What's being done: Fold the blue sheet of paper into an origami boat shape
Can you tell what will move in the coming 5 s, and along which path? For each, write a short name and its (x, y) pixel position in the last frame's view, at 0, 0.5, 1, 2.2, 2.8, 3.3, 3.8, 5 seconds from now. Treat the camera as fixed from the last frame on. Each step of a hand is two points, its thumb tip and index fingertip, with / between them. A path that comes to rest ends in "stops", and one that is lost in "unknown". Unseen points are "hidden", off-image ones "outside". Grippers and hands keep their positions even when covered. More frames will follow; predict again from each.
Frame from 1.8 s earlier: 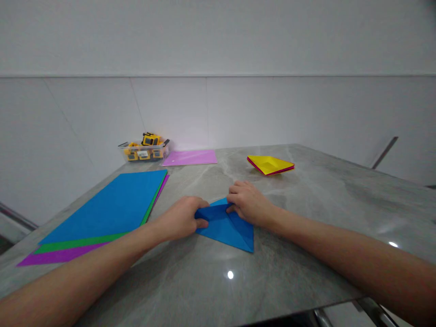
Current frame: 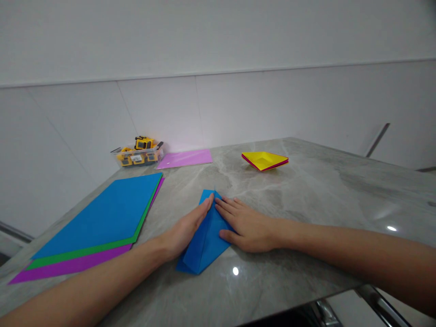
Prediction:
folded blue paper: (206, 236) (209, 236) (210, 235) (210, 238) (211, 240) (220, 245) stops
left hand: (207, 201)/(217, 196) (209, 214)/(216, 202) (210, 210)/(221, 208) (210, 223)/(221, 222) (215, 225)/(224, 222) (198, 231)/(217, 224) unknown
right hand: (218, 236)/(213, 205) (225, 231)/(213, 205) (228, 230)/(213, 218) (229, 231)/(213, 225) (230, 230)/(216, 225) (223, 223)/(214, 199) (230, 222)/(230, 224) (222, 238)/(215, 232)

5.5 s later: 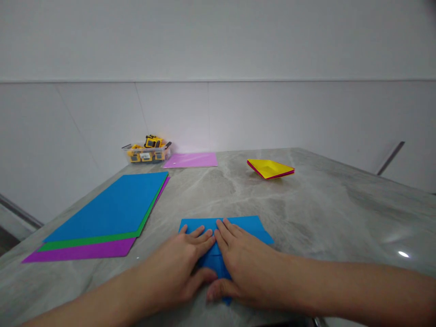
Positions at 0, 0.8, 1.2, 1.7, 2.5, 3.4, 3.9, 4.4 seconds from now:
folded blue paper: (219, 249) (221, 249) (221, 215) (216, 206) (215, 208) (222, 198) (225, 197) (220, 195)
left hand: (208, 265)/(224, 237) (202, 270)/(196, 236) (214, 234)/(222, 211) (215, 212)/(222, 200) (211, 204)/(211, 196) (220, 199)/(219, 198) (215, 195)/(219, 198) (219, 199)/(214, 225)
right hand: (205, 298)/(209, 234) (235, 282)/(239, 232) (229, 231)/(234, 206) (216, 210)/(212, 198) (220, 209)/(223, 203) (220, 198)/(236, 202) (227, 183)/(241, 200) (217, 206)/(218, 198)

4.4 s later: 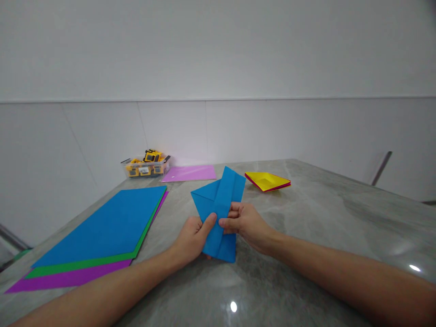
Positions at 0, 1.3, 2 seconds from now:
folded blue paper: (219, 211) (222, 218) (231, 200)
left hand: (218, 215)/(214, 244) (233, 246)/(237, 233) (219, 240)/(221, 250)
right hand: (217, 223)/(218, 214) (223, 211)/(229, 212) (241, 183)/(243, 191)

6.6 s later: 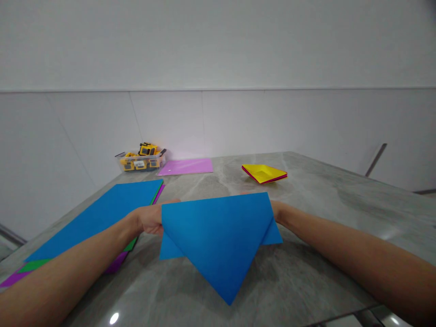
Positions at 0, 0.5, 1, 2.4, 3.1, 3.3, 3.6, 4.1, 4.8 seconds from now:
folded blue paper: (221, 236) (222, 221) (207, 193) (213, 210) (213, 211) (212, 215) stops
left hand: (180, 229)/(184, 219) (180, 206)/(174, 204) (190, 191)/(201, 202) (214, 216)/(215, 215) (215, 217)/(214, 218) (209, 206)/(202, 219) stops

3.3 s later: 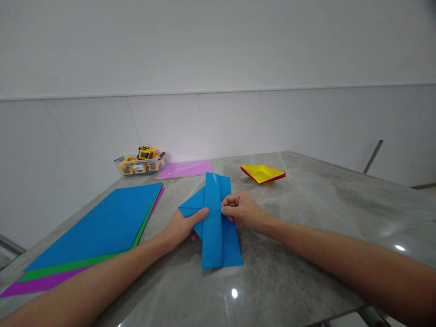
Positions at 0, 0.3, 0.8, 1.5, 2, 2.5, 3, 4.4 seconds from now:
left hand: (209, 209)/(203, 222) (207, 210)/(199, 222) (207, 210)/(201, 220) (208, 211)/(201, 223) (207, 210)/(209, 210) (206, 210)/(209, 208) (205, 211)/(207, 211) (203, 208)/(205, 208)
right hand: (222, 212)/(224, 213) (220, 212)/(224, 216) (219, 213)/(224, 217) (221, 216)/(223, 216) (220, 216)/(223, 218) (220, 219)/(223, 221) (220, 224)/(225, 225) (219, 221)/(221, 224)

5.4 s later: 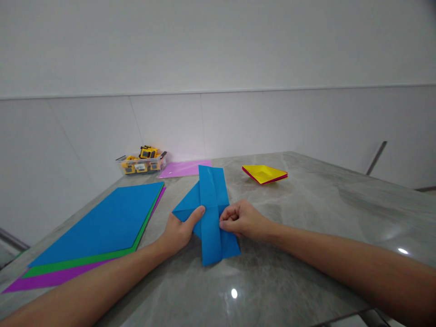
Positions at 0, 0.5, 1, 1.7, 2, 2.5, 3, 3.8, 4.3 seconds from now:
folded blue paper: (208, 213) (209, 212) (209, 213) (207, 211) (207, 210) (207, 211) (205, 206) stops
right hand: (219, 227)/(223, 229) (220, 231)/(225, 231) (222, 233)/(225, 232) (220, 232)/(224, 232) (220, 231)/(225, 231) (221, 235)/(222, 235) (218, 230)/(222, 232) (218, 232)/(222, 235) (217, 238)/(222, 240)

